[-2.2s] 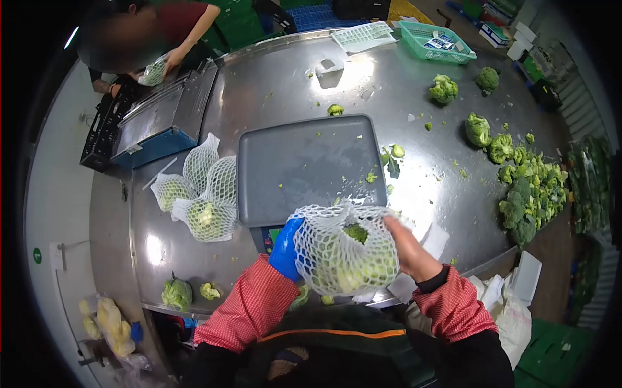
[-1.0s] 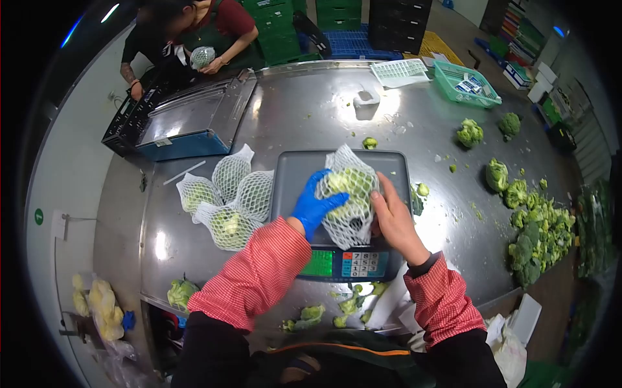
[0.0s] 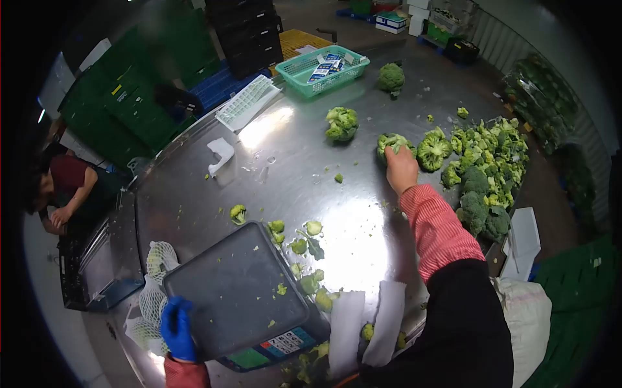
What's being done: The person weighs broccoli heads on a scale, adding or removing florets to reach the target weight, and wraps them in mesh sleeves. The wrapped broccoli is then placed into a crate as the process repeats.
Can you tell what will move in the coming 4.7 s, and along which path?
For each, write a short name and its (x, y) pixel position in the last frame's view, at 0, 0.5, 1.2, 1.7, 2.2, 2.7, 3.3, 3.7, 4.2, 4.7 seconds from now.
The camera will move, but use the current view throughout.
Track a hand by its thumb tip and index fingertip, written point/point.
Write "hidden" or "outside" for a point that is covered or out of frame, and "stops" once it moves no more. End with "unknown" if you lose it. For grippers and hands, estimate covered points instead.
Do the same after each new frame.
broccoli head: (395, 147) (243, 301) (236, 307) stops
white foam mesh sleeve: (347, 332) (347, 332) (345, 330) (356, 343) (332, 315) (361, 364) outside outside (312, 385) outside
white foam mesh sleeve: hidden hidden hidden (297, 376) outside stops
broccoli floret: (325, 299) (325, 299) (325, 299) (325, 299) (325, 299) (325, 299) (320, 298) (325, 308) (241, 305) (232, 314)
left hand: (181, 311)/(177, 300) (289, 376)/(292, 370) (317, 383)/(301, 365) (285, 361)/(282, 355) (295, 369)/(316, 361) (310, 384)/(312, 362) outside/(326, 373) outside/(310, 375) outside/(296, 377) outside/(276, 380)
right hand: (390, 165)/(390, 151) (273, 327)/(251, 326) (333, 361)/(333, 354) (350, 341)/(347, 337) (338, 364)/(340, 358) (423, 274)/(426, 264) (335, 312)/(329, 303) (341, 304)/(336, 304) (247, 297)/(259, 293) (266, 335)/(269, 317)

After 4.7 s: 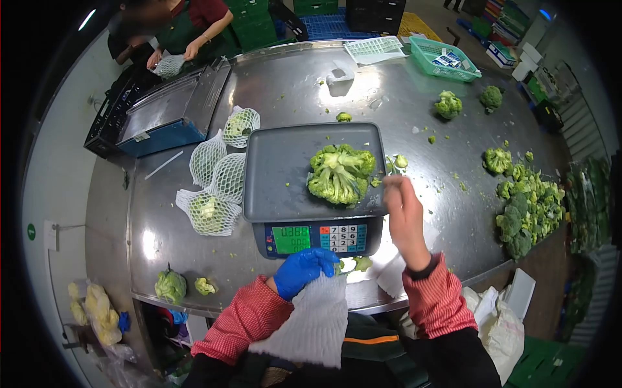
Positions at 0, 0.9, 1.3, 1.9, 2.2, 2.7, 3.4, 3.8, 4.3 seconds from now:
white foam mesh sleeve: (311, 322) (461, 319) (440, 315) (423, 286) (406, 282) (408, 282) (417, 287) (416, 294) (423, 272)
broccoli floret: (361, 163) (379, 152) (410, 156) (440, 197) stops
broccoli floret: (424, 285) (424, 285) (444, 263) (405, 221) (386, 215) (383, 220) (397, 226) (394, 232) (383, 223)
left hand: (321, 274)/(333, 259) (387, 176)/(380, 156) (430, 165)/(435, 142) (384, 231)/(384, 217) (368, 230)/(366, 210) (377, 236)/(373, 205) (393, 240)/(398, 228) (392, 246)/(396, 237) (381, 232)/(379, 219)
right hand: (387, 189)/(388, 181) (463, 262)/(471, 258) (449, 266)/(444, 256) (408, 245)/(418, 210) (390, 234)/(399, 203) (391, 235)/(397, 207) (410, 237)/(414, 230) (407, 240)/(410, 234) (433, 222)/(430, 219)

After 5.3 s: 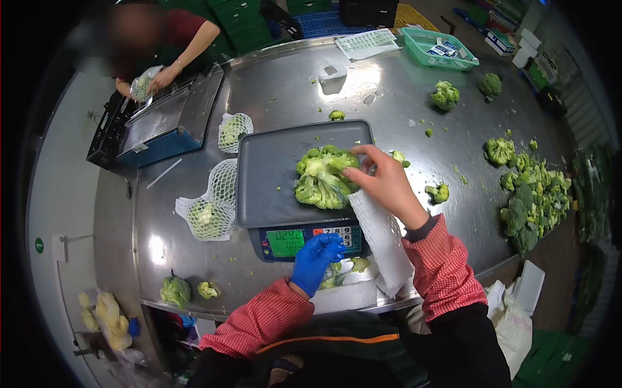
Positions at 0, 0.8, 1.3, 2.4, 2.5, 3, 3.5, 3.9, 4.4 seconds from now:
broccoli head: (323, 178) (323, 178) (323, 178) (323, 178) (323, 178) (323, 178) (327, 231) (329, 296) (329, 212)
white foam mesh sleeve: (380, 238) (373, 216) (371, 224) (324, 284) (319, 281) (334, 182) (328, 219) (328, 283) (330, 205)
left hand: (334, 245)/(337, 239) (340, 245)/(344, 238) (349, 238)/(349, 226) (331, 237)/(348, 227) (322, 227)/(339, 220) (289, 191)/(298, 190) (276, 182)/(316, 191) (287, 255)/(310, 254) (296, 208)/(315, 199)
right hand: (348, 172)/(356, 153) (340, 173)/(344, 168) (370, 147)/(366, 148) (340, 271)/(350, 268) (334, 279)/(338, 274) (367, 141)/(364, 148) (368, 188)/(363, 198) (360, 248)/(334, 255) (359, 208)/(336, 209)

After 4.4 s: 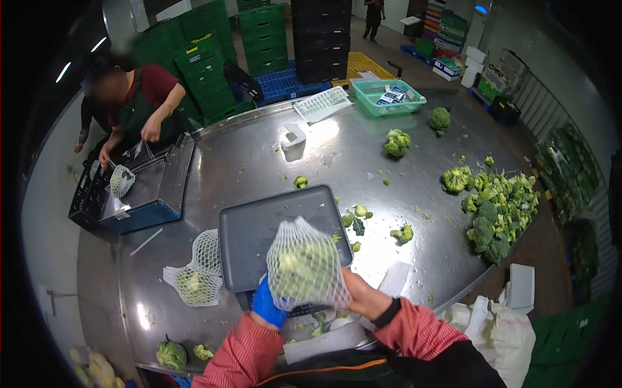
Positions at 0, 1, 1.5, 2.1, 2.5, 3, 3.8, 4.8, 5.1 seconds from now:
broccoli head: (305, 270) (308, 260) (272, 242) (202, 206) stops
white foam mesh sleeve: (305, 264) (309, 256) (272, 240) (201, 204) (205, 208) stops
white foam mesh sleeve: (393, 281) (393, 281) (393, 281) (393, 281) (393, 281) (393, 281) (373, 320) (300, 339) (300, 290)
leafy broccoli head: (481, 234) (481, 234) (481, 234) (481, 234) (464, 225) (303, 243) (296, 234) stops
left hand: (276, 271)/(291, 261) (304, 245)/(283, 225) (252, 222)/(266, 216) (190, 195)/(181, 193) (246, 225)/(249, 215) (323, 314)/(326, 309) (378, 290)/(375, 285) (313, 296)/(320, 294) (285, 294)/(294, 288)
right hand: (330, 263)/(310, 267) (312, 247)/(308, 228) (297, 218)/(301, 202) (448, 232)/(462, 210) (466, 224)/(472, 213) (321, 233)/(326, 222) (389, 270)/(391, 264) (330, 330)/(322, 322) (337, 269)/(332, 270)

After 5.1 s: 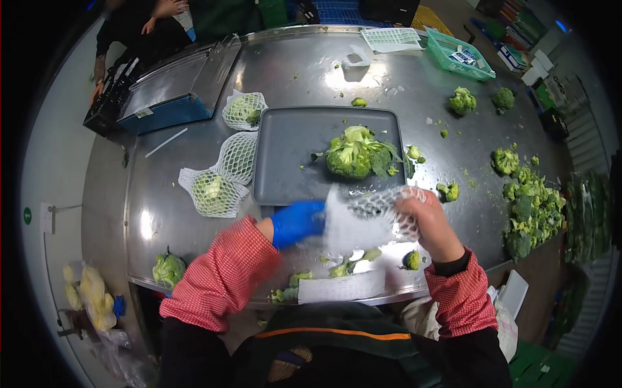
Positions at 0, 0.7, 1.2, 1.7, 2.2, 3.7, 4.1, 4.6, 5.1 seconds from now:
white foam mesh sleeve: (342, 287) (342, 287) (342, 287) (342, 287) (342, 287) (342, 287) (342, 287) (342, 287) (363, 279)
white foam mesh sleeve: (367, 217) (364, 193) (359, 209) (339, 189) (314, 189) (208, 145) stops
leafy broccoli head: (356, 153) (359, 208) (359, 214) (339, 185) (313, 184) (207, 145) stops
broccoli head: (518, 244) (518, 244) (518, 244) (518, 244) (518, 244) (516, 242) (475, 207) (348, 158) (346, 157)
left hand: (330, 220)/(337, 215) (324, 157)/(351, 165) (325, 207)/(341, 208) (334, 198)/(323, 157) (295, 203)/(284, 173) (284, 151)/(288, 143) (420, 218)/(412, 203) (353, 189)/(331, 142) (361, 278)/(362, 259)
right hand: (402, 204)/(396, 204) (415, 166)/(399, 179) (385, 210)/(361, 211) (369, 184)/(344, 193) (373, 191)/(371, 213) (515, 242)/(530, 236) (483, 220)/(495, 197) (397, 222)/(409, 207) (384, 279)/(385, 271)

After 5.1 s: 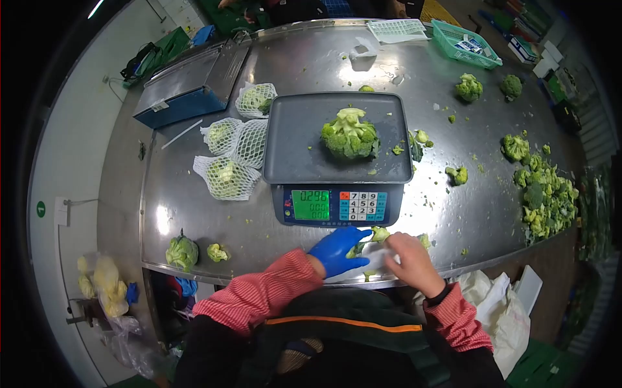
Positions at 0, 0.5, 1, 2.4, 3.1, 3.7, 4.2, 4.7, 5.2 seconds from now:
white foam mesh sleeve: (371, 262) (348, 265) (308, 257) (384, 251) (379, 248) (389, 241) (408, 242) (367, 251) (337, 252)
broccoli floret: (522, 178) (522, 178) (522, 178) (522, 178) (522, 178) (529, 165) (498, 183) (418, 155) (361, 144)
small broccoli head: (514, 146) (514, 146) (514, 146) (514, 146) (514, 146) (516, 148) (503, 166) stops
left hand: (366, 256)/(368, 237) (366, 229)/(381, 230) (318, 222)/(333, 218) (438, 219)/(442, 229) (430, 213)/(433, 225) (440, 203)/(439, 215) (461, 202)/(462, 213) (384, 214)/(396, 221) (329, 218)/(348, 219)
right hand: (389, 257)/(390, 247) (378, 225)/(382, 220) (448, 208)/(459, 194) (522, 208)/(510, 202) (516, 197)/(519, 196) (533, 164)/(537, 165) (523, 185)/(512, 179) (428, 171)/(440, 148) (348, 151)/(370, 129)

